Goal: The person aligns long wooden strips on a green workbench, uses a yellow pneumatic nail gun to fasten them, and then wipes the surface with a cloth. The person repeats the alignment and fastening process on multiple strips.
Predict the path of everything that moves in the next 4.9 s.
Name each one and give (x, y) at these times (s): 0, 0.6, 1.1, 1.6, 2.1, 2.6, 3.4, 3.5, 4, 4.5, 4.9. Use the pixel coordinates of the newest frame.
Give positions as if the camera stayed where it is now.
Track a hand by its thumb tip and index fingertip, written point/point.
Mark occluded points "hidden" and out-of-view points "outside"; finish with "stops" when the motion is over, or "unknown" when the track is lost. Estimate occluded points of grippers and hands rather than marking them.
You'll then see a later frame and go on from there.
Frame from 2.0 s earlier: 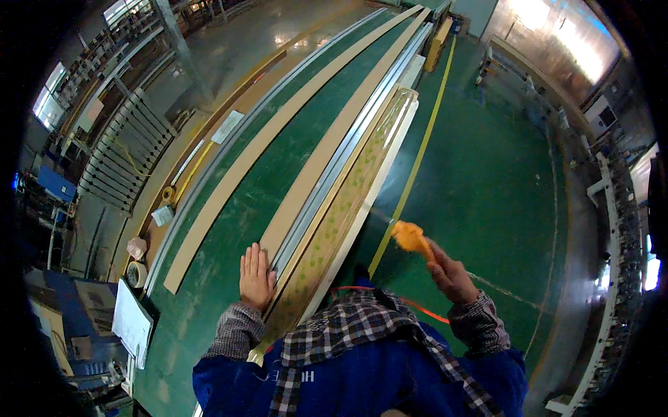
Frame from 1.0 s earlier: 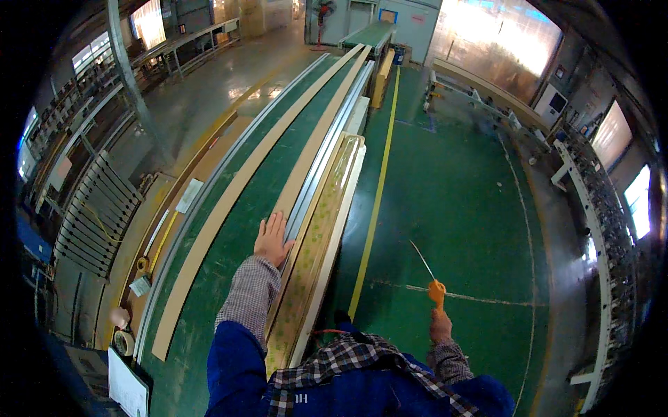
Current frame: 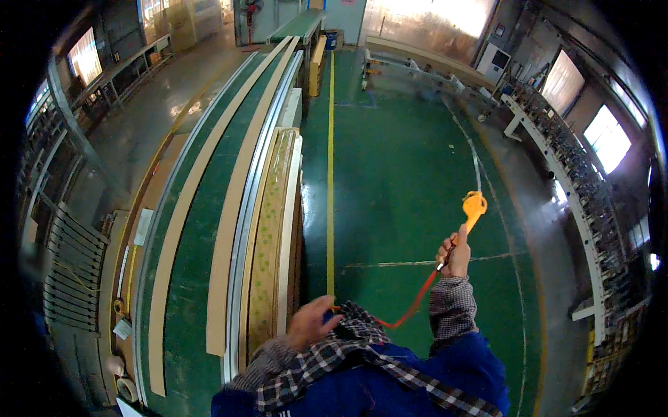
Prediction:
yellow air gun: (474, 207) (480, 188) hidden hidden hidden hidden hidden hidden (322, 358) (301, 367) hidden
orange air hose: (412, 306) (416, 292) (340, 333) (344, 400) outside outside outside outside (311, 416) (261, 394) (259, 372)
long tan wooden strip: (239, 172) (239, 172) (239, 172) (239, 172) (239, 172) (239, 172) (239, 172) (239, 172) (239, 172) (239, 172) (241, 215)
left hand: (338, 320)/(329, 297) (389, 330)/(396, 323) (351, 370)/(369, 378) outside outside outside outside outside outside (223, 383)/(235, 390) (212, 353)/(214, 363)
right hand: (463, 226)/(451, 240) (468, 192)/(463, 210) (345, 237)/(350, 252) (314, 343)/(327, 353) (324, 391)/(335, 396) (317, 414)/(327, 416) (338, 396)/(339, 402) (334, 390)/(335, 397) (314, 361)/(316, 368) (266, 323)/(255, 313) (255, 358)/(228, 347)

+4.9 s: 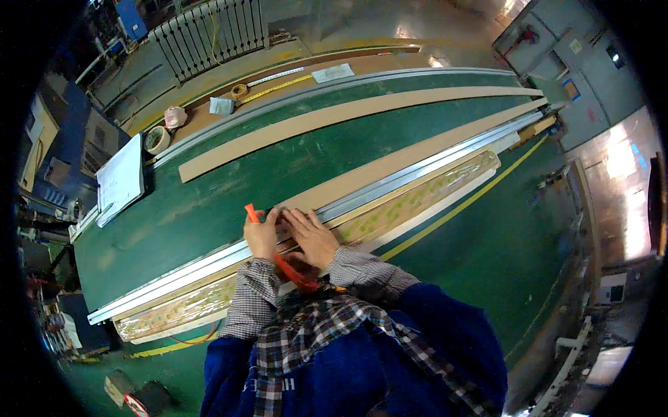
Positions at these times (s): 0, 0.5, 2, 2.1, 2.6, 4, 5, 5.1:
right hand: (294, 253)/(289, 222) (362, 213)/(375, 180) (356, 211)/(368, 180) (343, 229)/(350, 194) (402, 170)/(418, 151) (307, 261)/(294, 230) (301, 239)/(291, 203) (307, 220)/(303, 183)

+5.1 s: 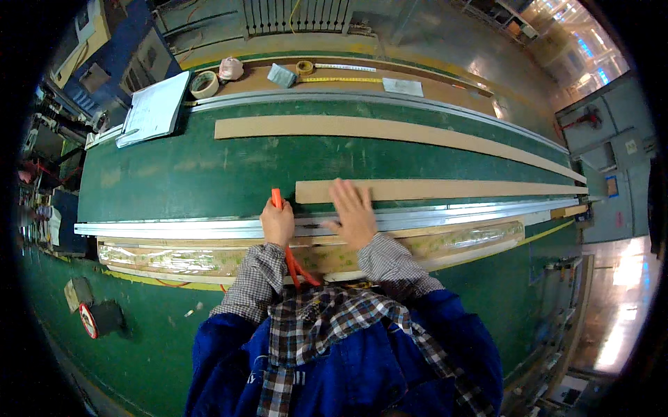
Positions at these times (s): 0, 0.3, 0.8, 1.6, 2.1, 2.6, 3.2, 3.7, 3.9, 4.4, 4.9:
long tan wooden strip: (433, 189) (437, 188) (436, 200) (440, 208) (435, 199) (434, 198) (437, 196) (433, 198) (434, 197) (432, 198) (438, 197)
left hand: (285, 201)/(281, 203) (286, 200)/(282, 203) (287, 204)/(283, 210) (300, 227)/(289, 214) (294, 215)/(285, 203) stops
right hand: (325, 222)/(336, 185) (349, 204)/(361, 173) (365, 213)/(371, 193) (362, 221)/(369, 202) (316, 248)/(320, 209) (394, 225)/(409, 194) (451, 214)/(464, 191) (396, 223)/(398, 195) (339, 232)/(333, 202) (334, 217)/(326, 198) (436, 201)/(435, 191)

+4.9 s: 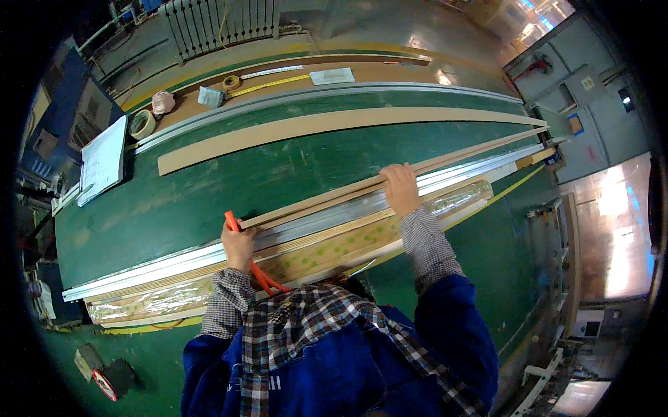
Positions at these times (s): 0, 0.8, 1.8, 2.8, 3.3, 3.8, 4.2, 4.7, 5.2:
orange air hose: (259, 275) (262, 277) (238, 257) (255, 270) (254, 267) (256, 270) stops
long tan wooden strip: (388, 177) (385, 179) (454, 160) (387, 184) (382, 184) (381, 188) (382, 187) (389, 184) (383, 183)
left hand: (252, 228)/(241, 223) (254, 228)/(242, 224) (230, 212)/(229, 209) (257, 231)/(239, 214) (256, 234)/(240, 213) (255, 234)/(241, 216) (256, 234)/(241, 216) (250, 235)/(238, 214) (251, 227)/(238, 217)
right hand: (389, 181)/(385, 172) (366, 194)/(364, 182) (356, 188)/(361, 179) (391, 193)/(388, 166) (371, 205)/(371, 172) (363, 203)/(375, 181) (352, 208)/(364, 175) (274, 256)/(258, 232) (333, 212)/(333, 187)

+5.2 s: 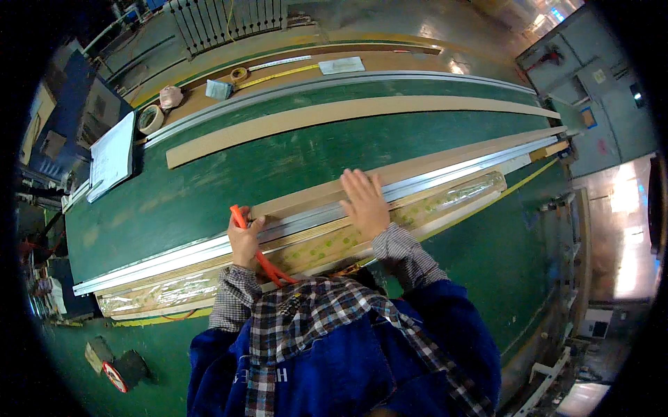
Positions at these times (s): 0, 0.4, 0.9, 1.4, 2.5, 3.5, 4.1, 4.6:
orange air hose: (265, 264) (268, 262) (263, 262) (263, 264) (262, 264) (235, 244) (271, 265) (275, 265)
long tan wooden strip: (395, 173) (399, 174) (405, 171) (408, 170) (410, 169) (439, 151) (404, 175) (410, 172)
left hand: (261, 217)/(248, 208) (260, 211)/(247, 209) (258, 213)/(245, 210) (255, 213)/(244, 210) (253, 212)/(243, 210) (236, 210)/(232, 204) (261, 213)/(250, 210) (262, 213)/(254, 214)
right hand: (343, 203)/(343, 177) (344, 195)/(351, 170) (410, 175)/(420, 154) (413, 179)/(425, 160) (281, 256)/(272, 229) (376, 177)/(407, 165) (385, 183)/(414, 164) (289, 247)/(286, 205)

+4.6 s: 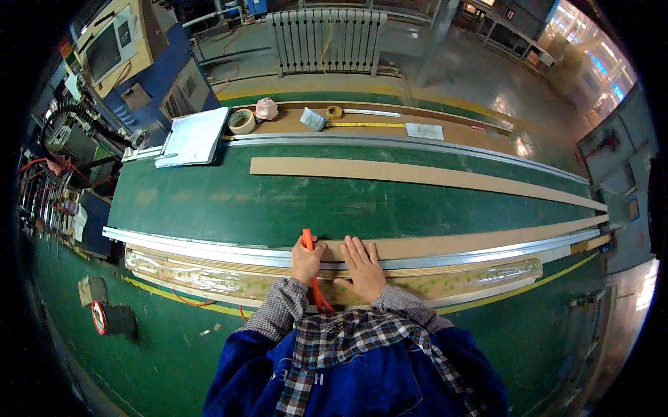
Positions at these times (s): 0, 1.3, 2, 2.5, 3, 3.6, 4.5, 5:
yellow air gun: hidden hidden hidden hidden hidden hidden (60, 300) (59, 286)
orange air hose: (317, 293) (287, 339) (229, 382) (178, 404) (126, 381) (94, 355) (66, 277) (63, 244)
long tan wooden strip: (459, 243) (418, 235) (418, 235) (418, 235) hidden hidden hidden hidden
left hand: (321, 244)/(313, 243) (266, 332)/(263, 337) (185, 385)/(182, 388) (150, 404)/(148, 404) (105, 380)/(105, 382) (82, 355)/(80, 357) (69, 273)/(68, 272) (54, 285)/(49, 282)
right hand: (336, 281)/(345, 244) (327, 335)/(328, 337) (275, 374)/(274, 364) (200, 403)/(203, 394) (140, 374)/(146, 372) (106, 344)/(108, 336) (65, 292)/(66, 294) (63, 274)/(64, 274)

